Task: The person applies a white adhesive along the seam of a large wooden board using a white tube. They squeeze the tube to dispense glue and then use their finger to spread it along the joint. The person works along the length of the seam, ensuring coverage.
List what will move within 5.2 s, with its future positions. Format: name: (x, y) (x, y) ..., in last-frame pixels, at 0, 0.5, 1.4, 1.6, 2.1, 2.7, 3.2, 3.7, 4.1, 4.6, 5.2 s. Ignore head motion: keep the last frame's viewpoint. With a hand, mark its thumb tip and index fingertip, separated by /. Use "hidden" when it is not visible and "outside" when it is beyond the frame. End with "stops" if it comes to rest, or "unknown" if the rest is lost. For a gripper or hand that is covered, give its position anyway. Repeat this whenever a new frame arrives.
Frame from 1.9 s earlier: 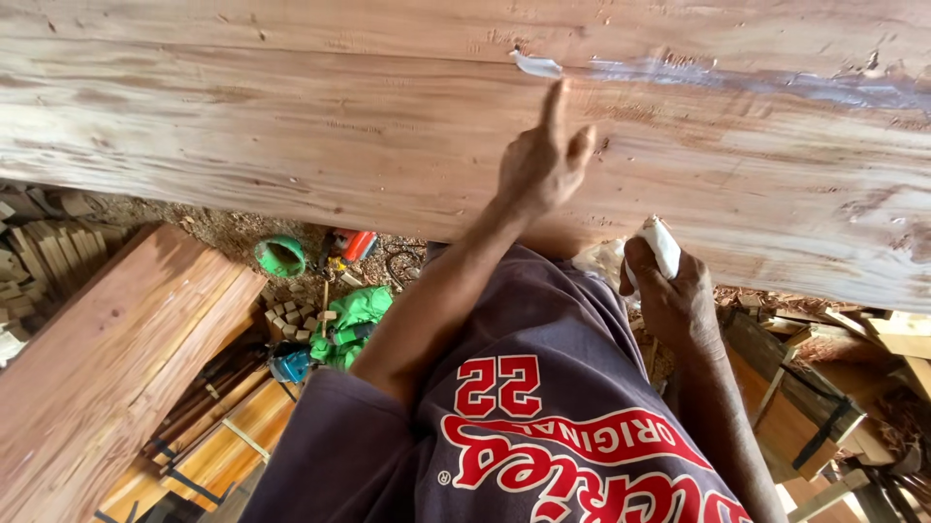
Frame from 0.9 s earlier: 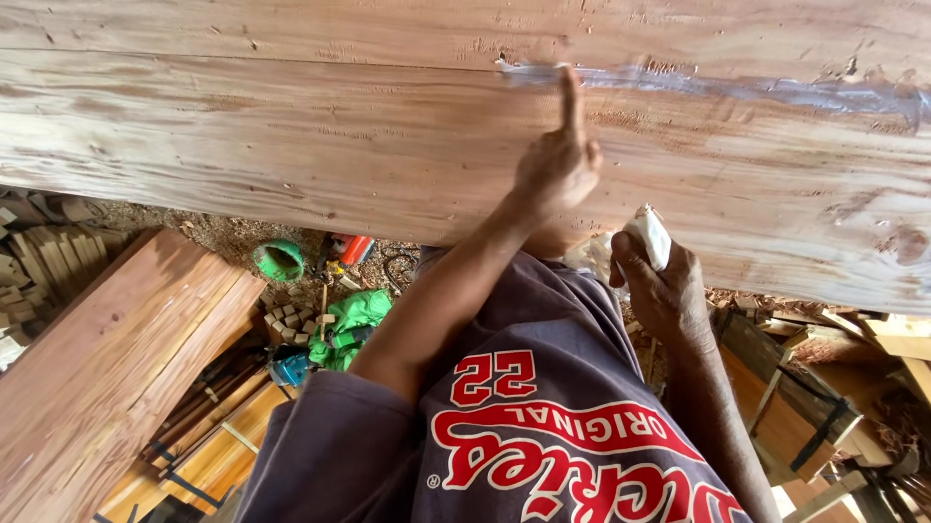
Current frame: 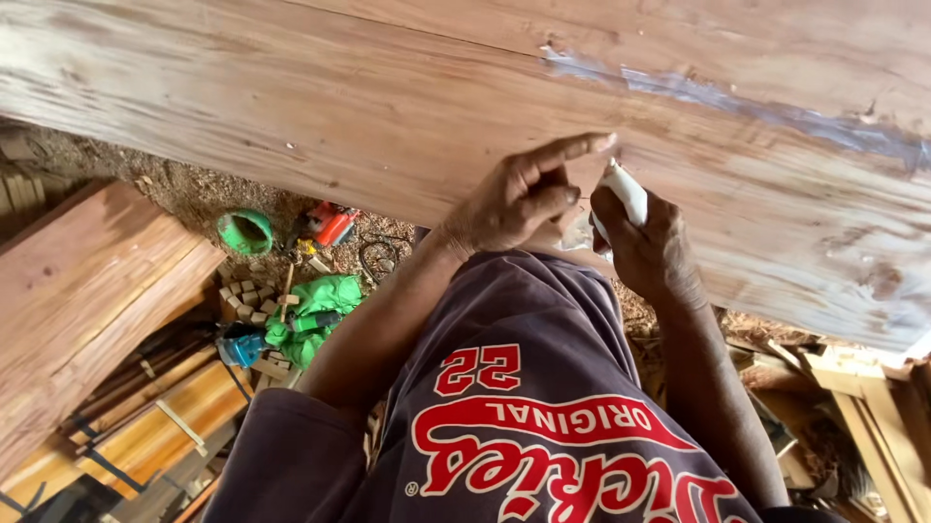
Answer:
white plastic glue pouch: (620, 198) (615, 197) (630, 214) (634, 216) (628, 217) (632, 201) (543, 172) (573, 186) (596, 204) (602, 209) (611, 221)
left hand: (570, 190)/(597, 141) (508, 117)/(491, 63) (553, 122)/(535, 52) (549, 118)/(537, 59) (537, 114)/(538, 88) (574, 144)/(580, 111) (496, 186)/(513, 131) (469, 99)/(447, 36) (488, 98)/(463, 39) (517, 103)/(489, 50) (461, 92)/(449, 36)
right hand: (595, 192)/(596, 227) (594, 187)/(591, 229) (609, 211)/(605, 257) (607, 209)/(604, 252) (600, 210)/(600, 243) (609, 185)/(601, 216) (522, 170)/(536, 206) (549, 179)/(547, 213) (577, 198)/(574, 230) (584, 203)/(581, 240) (594, 215)/(589, 255)

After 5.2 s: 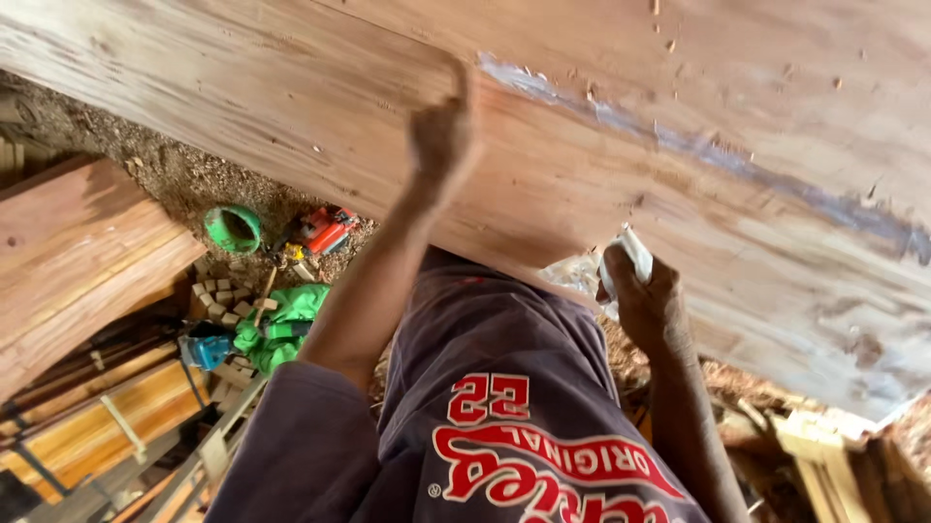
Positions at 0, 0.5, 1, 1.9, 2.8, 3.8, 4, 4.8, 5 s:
white plastic glue pouch: (628, 257) (652, 262) (651, 258) (602, 251) (471, 201) (550, 225) (555, 225) (562, 220) (545, 199)
left hand: (488, 118)/(486, 64) (566, 159)/(573, 91) (586, 163)/(598, 140) (519, 146)/(547, 91) (420, 191)/(458, 145) (496, 116)/(451, 60) (511, 127)/(476, 70) (491, 131)/(479, 76) (499, 153)/(510, 118)
right hand: (613, 249)/(603, 288) (627, 252)/(616, 283) (638, 244)/(619, 272) (587, 246)/(570, 269) (453, 192)/(446, 226) (536, 217)/(527, 251) (541, 217)/(530, 248) (546, 206)/(539, 234) (534, 192)/(525, 222)

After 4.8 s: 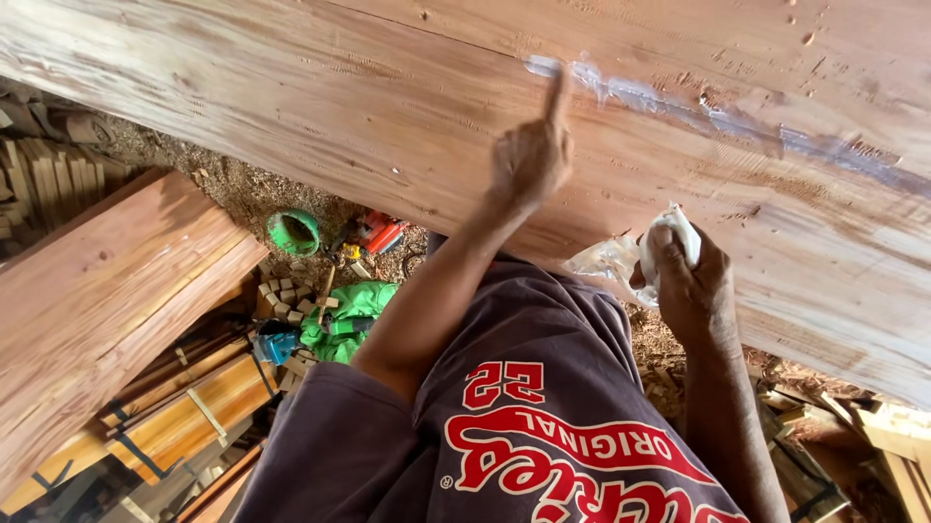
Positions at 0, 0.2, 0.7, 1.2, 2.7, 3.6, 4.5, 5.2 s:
white plastic glue pouch: (669, 240) (649, 217) (602, 198) (585, 222) (602, 224) (560, 188) (559, 207) (568, 214)
left hand: (572, 136)/(561, 79) (585, 162)/(598, 124) (534, 183)/(558, 143) (523, 104)/(486, 39) (516, 124)/(499, 46) (511, 192)/(537, 140) (472, 92)/(441, 37) (504, 105)/(493, 39)
right hand: (653, 226)/(640, 252) (637, 211)/(623, 240) (582, 189)/(569, 220) (572, 213)/(565, 241) (591, 215)/(583, 244) (535, 176)/(531, 208) (542, 194)/(538, 235) (550, 202)/(547, 236)

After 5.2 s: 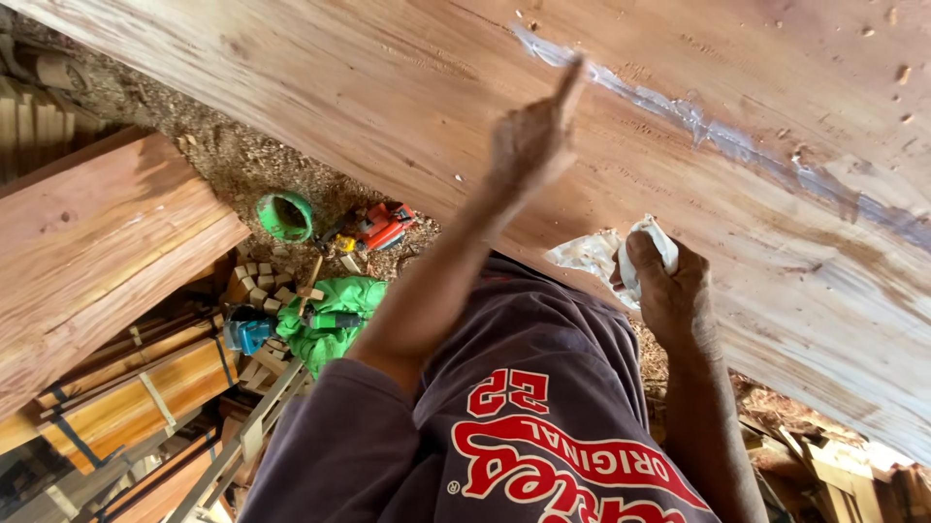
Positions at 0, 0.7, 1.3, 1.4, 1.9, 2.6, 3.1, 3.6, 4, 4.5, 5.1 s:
white plastic glue pouch: (649, 248) (627, 253) (526, 191) (495, 181) (464, 170) (555, 201) (575, 206) (577, 212) (573, 205) (565, 213) (544, 190)
left hand: (570, 124)/(578, 58) (478, 103)/(482, 89) (476, 160)/(510, 109) (449, 164)/(485, 113) (409, 115)/(435, 74) (495, 99)/(467, 33) (515, 108)/(502, 39) (512, 120)/(508, 41) (485, 84)/(488, 26) (514, 122)/(519, 122) (459, 205)/(475, 197)
right hand: (633, 234)/(619, 266) (621, 236)/(608, 257) (510, 177)/(506, 196) (474, 163)/(470, 200) (451, 149)/(442, 189) (547, 184)/(535, 229) (565, 190)/(550, 234) (565, 193)/(550, 236) (560, 185)/(543, 236) (559, 180)/(541, 224) (534, 168)/(522, 200)

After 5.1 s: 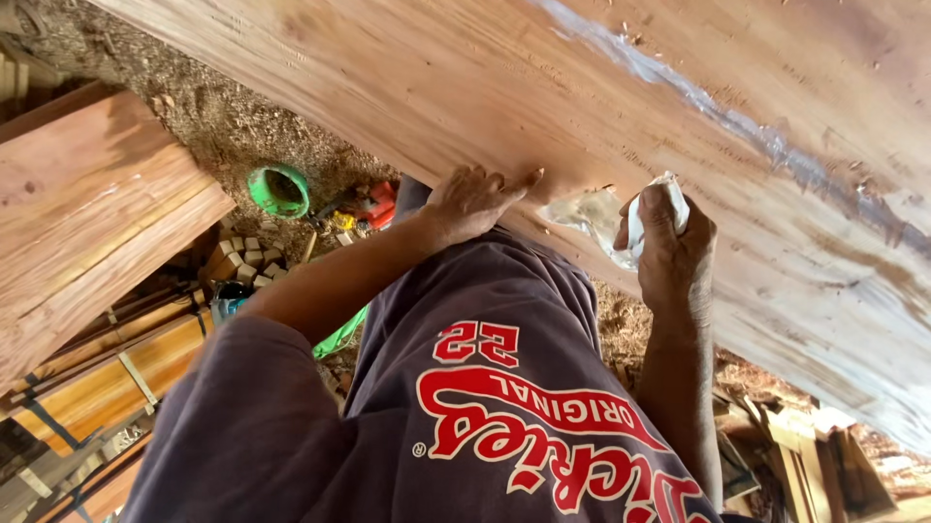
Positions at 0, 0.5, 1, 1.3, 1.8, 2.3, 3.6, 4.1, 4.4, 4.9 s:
white plastic glue pouch: (653, 209) (570, 170) (561, 151) (590, 187) (603, 203) (611, 211) (543, 118) (478, 99) (503, 132) (554, 154)
left hand: (505, 199)/(520, 192) (506, 153)/(535, 114) (487, 94)/(507, 60) (502, 56)/outside (519, 57)/outside (532, 83)/(534, 4) (495, 125)/(529, 59) (417, 36)/outside (462, 38)/outside (463, 31)/outside
right hand: (649, 188)/(621, 216) (556, 149)/(544, 182) (543, 123)/(533, 169) (581, 164)/(569, 212) (594, 183)/(583, 227) (600, 192)/(587, 231) (524, 91)/(522, 144) (469, 73)/(457, 128) (493, 108)/(482, 157) (546, 131)/(534, 175)

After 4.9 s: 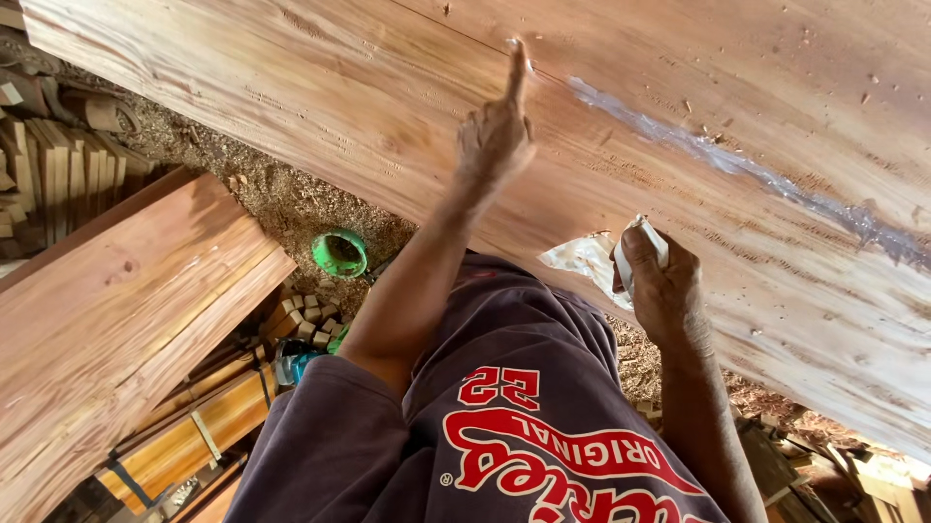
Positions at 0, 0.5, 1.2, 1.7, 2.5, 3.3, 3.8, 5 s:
white plastic glue pouch: (639, 250) (656, 252) (615, 217) (592, 194) (585, 215) (615, 231) (630, 226) (412, 140)
left hand: (529, 127)/(513, 52) (525, 139)/(533, 81) (495, 114)/(515, 79) (563, 198)/(588, 146) (499, 102)/(478, 49) (517, 121)/(503, 56) (437, 79)/(430, 23) (362, 99)/(379, 54)
right hand: (631, 231)/(618, 267) (631, 240)/(625, 265) (631, 190)/(595, 217) (594, 168)/(580, 208) (584, 187)/(575, 233) (616, 206)/(603, 245) (620, 222)/(615, 239) (402, 111)/(401, 161)

